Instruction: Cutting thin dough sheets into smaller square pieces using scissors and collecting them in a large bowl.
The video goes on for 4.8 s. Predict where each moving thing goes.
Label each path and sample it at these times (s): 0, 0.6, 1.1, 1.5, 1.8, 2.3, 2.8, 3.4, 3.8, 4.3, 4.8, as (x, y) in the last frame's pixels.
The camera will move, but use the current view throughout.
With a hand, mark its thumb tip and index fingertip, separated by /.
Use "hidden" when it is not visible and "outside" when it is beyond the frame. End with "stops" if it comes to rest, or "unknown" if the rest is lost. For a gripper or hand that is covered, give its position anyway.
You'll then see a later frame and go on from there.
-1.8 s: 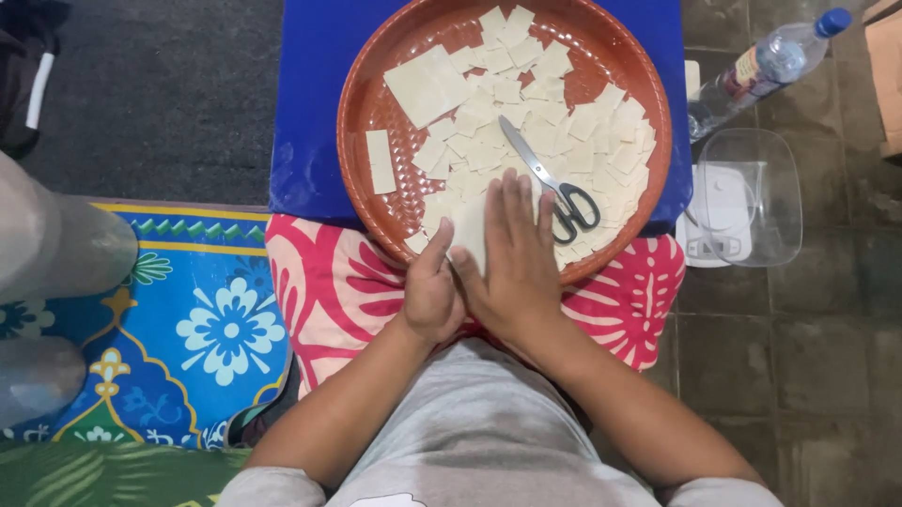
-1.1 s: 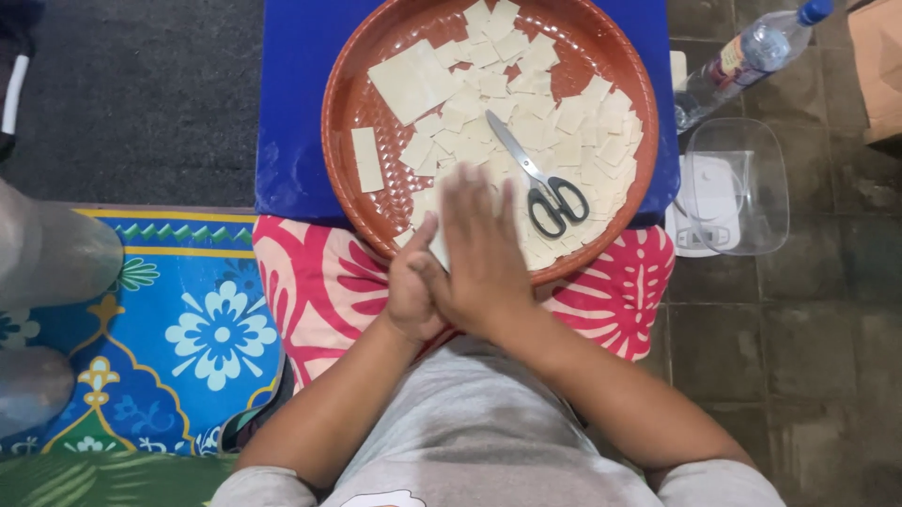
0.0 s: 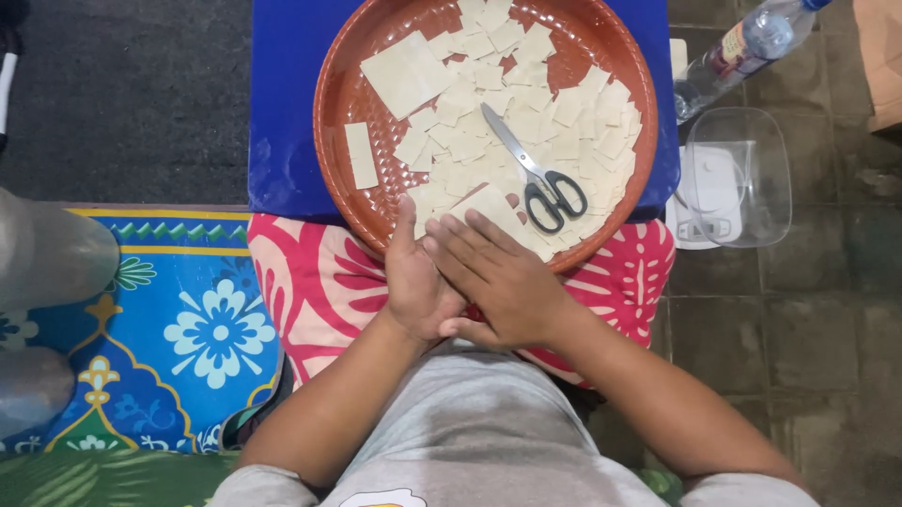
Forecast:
thin dough sheet: (485, 214) (480, 257) (470, 240) (483, 244) (482, 223) (479, 221) (508, 263) (510, 230) (524, 231) (532, 232) (526, 227)
left hand: (400, 193)/(473, 198) (410, 182)/(495, 172) (444, 211)/(494, 202) (447, 210)/(500, 199) (417, 199)/(491, 183) (418, 205)/(484, 186) (509, 244)/(516, 218) (504, 229)/(497, 193) (523, 217)/(524, 201) (528, 222)/(531, 210) (504, 226)/(506, 215)
right hand: (436, 336)/(425, 243) (509, 246)/(498, 224) (460, 277)/(459, 208) (483, 298)/(486, 219) (465, 334)/(459, 249) (456, 353)/(450, 250) (517, 227)/(524, 208) (532, 211)/(538, 204) (539, 215)/(536, 208) (549, 217)/(546, 208) (554, 208)/(552, 199)

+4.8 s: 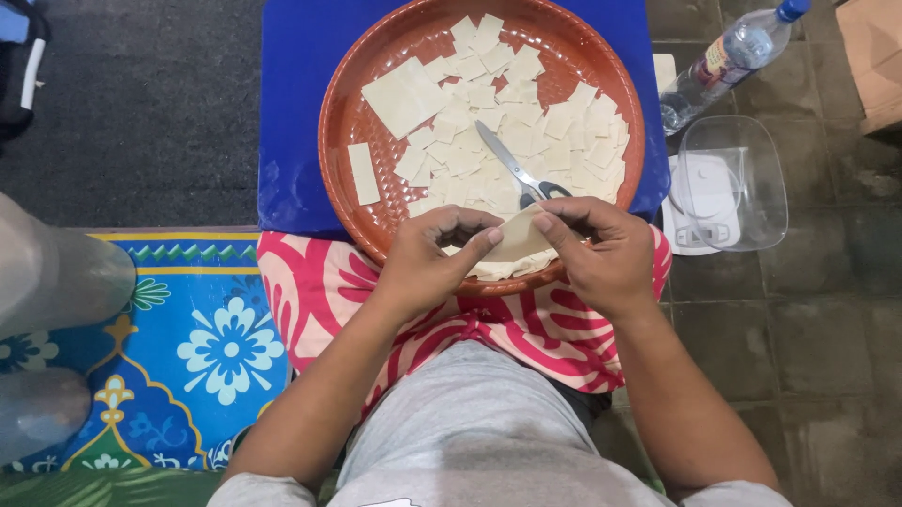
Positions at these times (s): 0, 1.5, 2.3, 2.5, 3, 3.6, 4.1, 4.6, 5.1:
thin dough sheet: (516, 237) (510, 241) (523, 229) (516, 227) (520, 228) (514, 231) (457, 205) (457, 198) (468, 219)
left hand: (495, 237)/(496, 226) (493, 212)/(501, 205) (507, 198)/(510, 187) (481, 198)/(486, 190) (474, 186)/(493, 173) (476, 211)/(514, 202) (418, 204)/(443, 183) (426, 206)/(441, 180) (427, 220)/(444, 192)
right hand: (542, 218)/(540, 209) (534, 223)/(533, 215) (561, 218)/(558, 211) (568, 222)/(566, 212) (554, 211)/(559, 186) (529, 201)/(551, 149) (567, 219)/(580, 191) (542, 220)/(551, 196) (551, 224)/(569, 208)

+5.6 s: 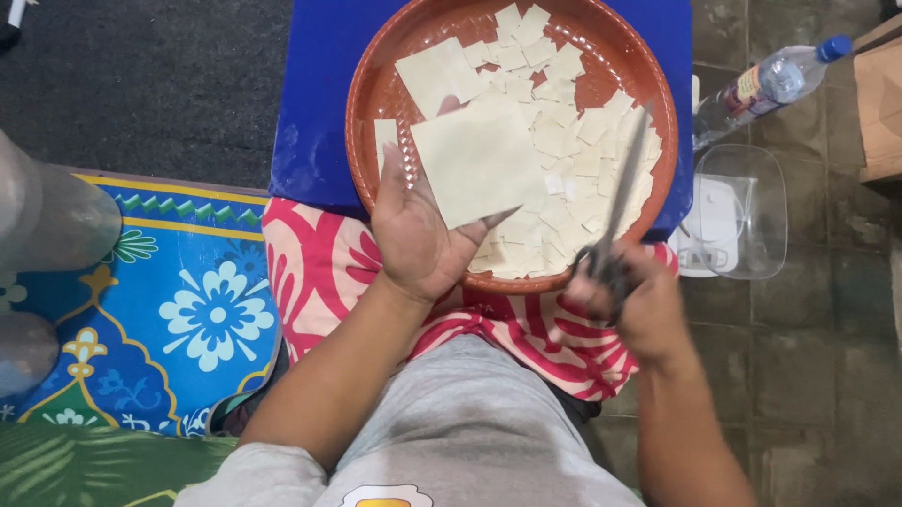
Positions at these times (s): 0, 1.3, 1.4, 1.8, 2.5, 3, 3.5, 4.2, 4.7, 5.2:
black-handled scissors: (610, 232) (530, 335) (534, 336) (538, 331) (534, 326) (532, 325) (534, 322) (542, 317) (541, 310) (545, 306)
thin dough sheet: (478, 161) (521, 175) (531, 188) (535, 191) (537, 200) (537, 202) (538, 207) (547, 216) (550, 217) (556, 221)
left hand: (390, 146)/(459, 104) (453, 160)/(504, 108) (465, 169)/(517, 119) (463, 171)/(520, 121) (470, 179)/(526, 126) (486, 186)/(530, 130) (476, 182)/(522, 124) (491, 194)/(530, 132) (488, 194)/(521, 131) (494, 197)/(517, 130)
right hand: (574, 295)/(584, 268) (517, 386)/(535, 368) (516, 381)/(537, 368) (511, 374)/(526, 352) (513, 370)/(532, 352) (513, 370)/(533, 353) (510, 369)/(541, 357) (513, 363)/(542, 346) (511, 361)/(543, 346) (511, 356)/(541, 340)

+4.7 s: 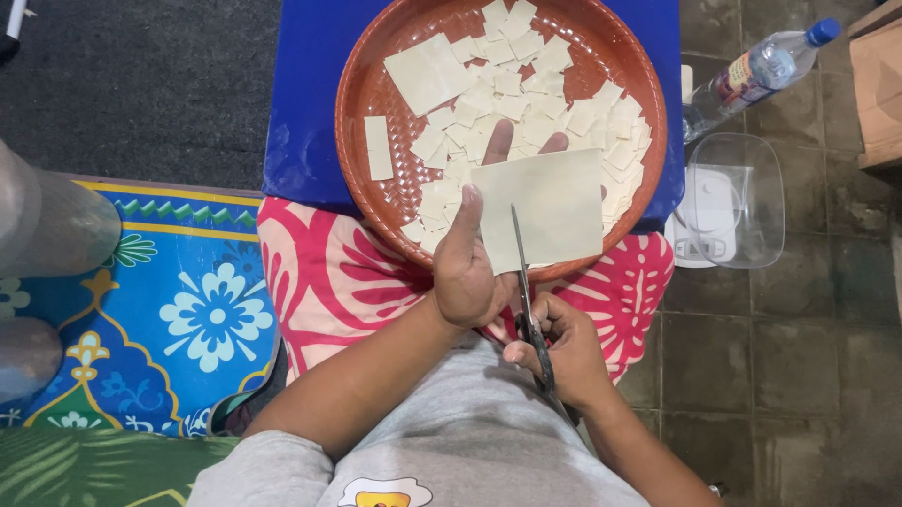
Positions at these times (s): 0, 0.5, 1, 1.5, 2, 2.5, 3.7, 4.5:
black-handled scissors: (527, 296) (529, 291) (535, 284) (534, 283) (540, 280) (524, 270) (541, 319) (547, 316)
thin dough sheet: (538, 210) (545, 214) (551, 221) (551, 221) (561, 227) (536, 217) (501, 197) (519, 207)
left hand: (476, 188)/(508, 126) (482, 191)/(504, 125) (485, 202)/(505, 134) (492, 198)/(514, 132) (505, 206)/(530, 140) (454, 190)/(507, 145) (492, 203)/(489, 132) (507, 214)/(510, 140)
right hand: (506, 355)/(537, 340) (506, 350)/(535, 334) (509, 340)/(531, 320) (509, 342)/(539, 328) (517, 337)/(531, 309) (508, 312)/(528, 314) (521, 364)/(552, 355) (526, 363)/(551, 349)

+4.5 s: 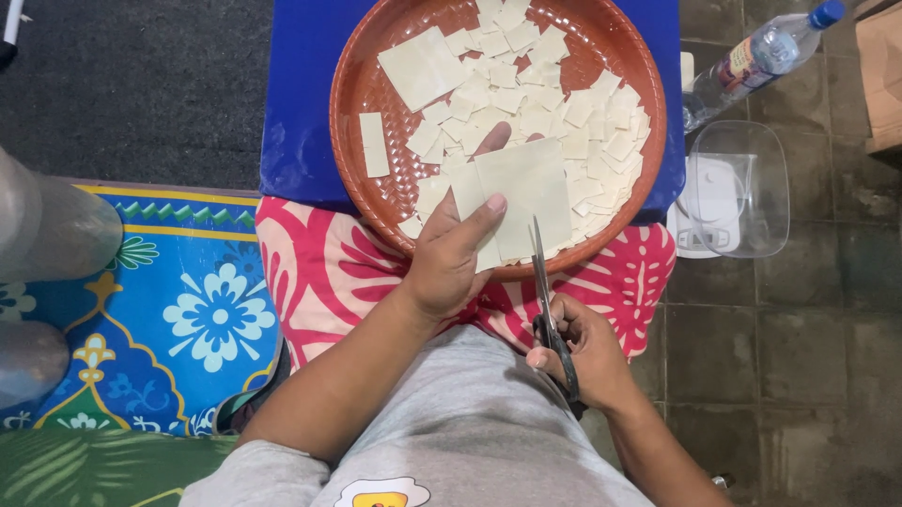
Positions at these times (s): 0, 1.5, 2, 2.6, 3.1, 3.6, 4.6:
black-handled scissors: (547, 311) (562, 299) (562, 300) (563, 295) (557, 289) (530, 266) (583, 203)
thin dough sheet: (514, 201) (540, 223) (543, 229) (547, 239) (541, 237) (509, 225) (509, 261)
left hand: (502, 209)/(504, 133) (529, 237)/(541, 166) (527, 239)/(543, 171) (532, 251)/(547, 178) (521, 240)/(548, 182) (479, 206)/(498, 193) (517, 248)/(520, 226)
right hand: (526, 359)/(552, 344) (533, 358)/(568, 337) (531, 357)/(569, 337) (535, 355)/(569, 334) (530, 353)/(569, 335) (515, 297)/(539, 311) (540, 244)/(569, 236)

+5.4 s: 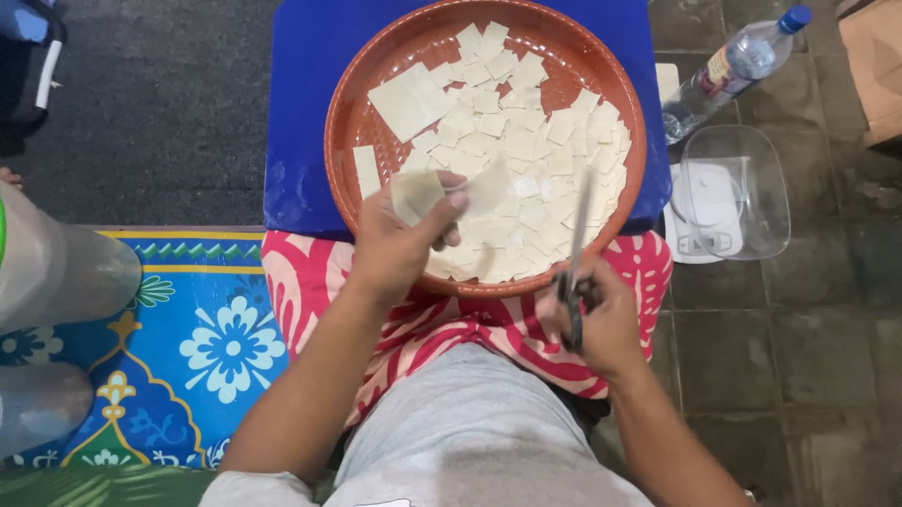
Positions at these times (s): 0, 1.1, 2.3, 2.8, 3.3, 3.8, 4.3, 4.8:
black-handled scissors: (576, 263) (509, 305) (517, 275) (515, 277) (517, 279) (510, 288) stops
thin dough sheet: (444, 193) (453, 208) (469, 221) (459, 217) (463, 215) (468, 214) (469, 215) (462, 218)
left hand: (464, 198)/(458, 182) (457, 217)/(447, 189) (499, 242)/(497, 232) (481, 218)/(479, 228) (467, 223)/(474, 216) (466, 224)/(482, 206) (470, 231)/(476, 207) (474, 230)/(476, 205)
right hand: (532, 308)/(567, 289) (494, 357)/(519, 330) (494, 323)/(523, 307) (492, 323)/(520, 309) (491, 325)/(517, 311) (481, 339)/(512, 321) (482, 335)/(512, 321) (485, 329)/(516, 323)

